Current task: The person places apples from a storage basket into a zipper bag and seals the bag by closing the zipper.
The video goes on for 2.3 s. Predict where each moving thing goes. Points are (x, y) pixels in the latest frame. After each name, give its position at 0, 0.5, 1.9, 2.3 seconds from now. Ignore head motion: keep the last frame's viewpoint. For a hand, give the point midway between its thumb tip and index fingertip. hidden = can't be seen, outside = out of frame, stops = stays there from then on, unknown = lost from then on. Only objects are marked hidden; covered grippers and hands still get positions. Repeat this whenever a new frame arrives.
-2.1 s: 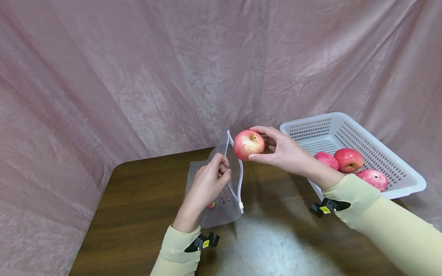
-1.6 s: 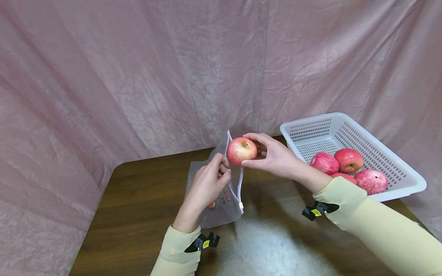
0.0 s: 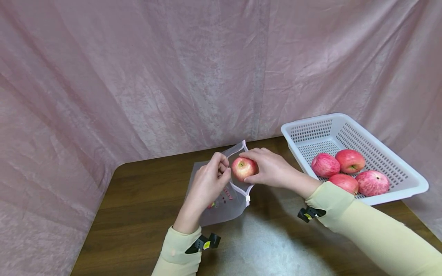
red and yellow apple: (244, 169) (242, 175) (225, 185) (225, 185)
right hand: (241, 167) (238, 174) (247, 169) (262, 163)

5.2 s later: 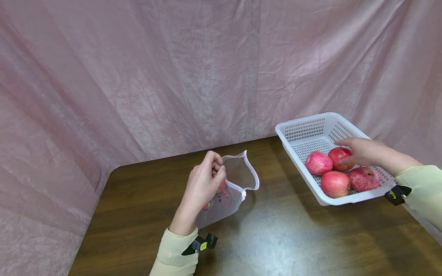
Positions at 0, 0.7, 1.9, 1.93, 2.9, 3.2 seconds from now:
smooth red apple: (341, 159) (341, 159) (342, 159) (342, 159) (343, 151) (339, 144)
right hand: (335, 154) (338, 156) (338, 156) (338, 156) (339, 149) (334, 141)

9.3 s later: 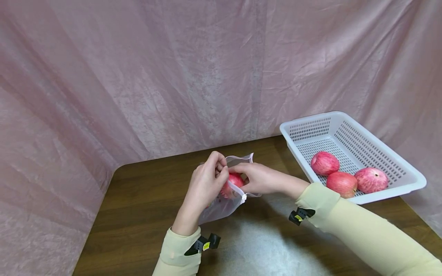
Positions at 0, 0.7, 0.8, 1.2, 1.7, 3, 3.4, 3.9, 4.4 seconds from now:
smooth red apple: (232, 186) (229, 190) (229, 190) (226, 193) (222, 193) stops
right hand: (228, 181) (228, 185) (228, 186) (228, 185) (243, 180) (238, 160) (239, 162) (248, 177) (247, 167)

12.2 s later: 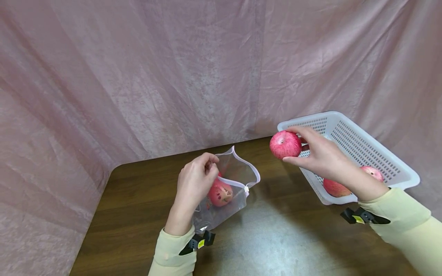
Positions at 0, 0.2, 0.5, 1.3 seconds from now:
streaked pink-red apple: (285, 146) (282, 146) (271, 151) (244, 161)
right hand: (282, 145) (279, 146) (268, 151) (242, 161)

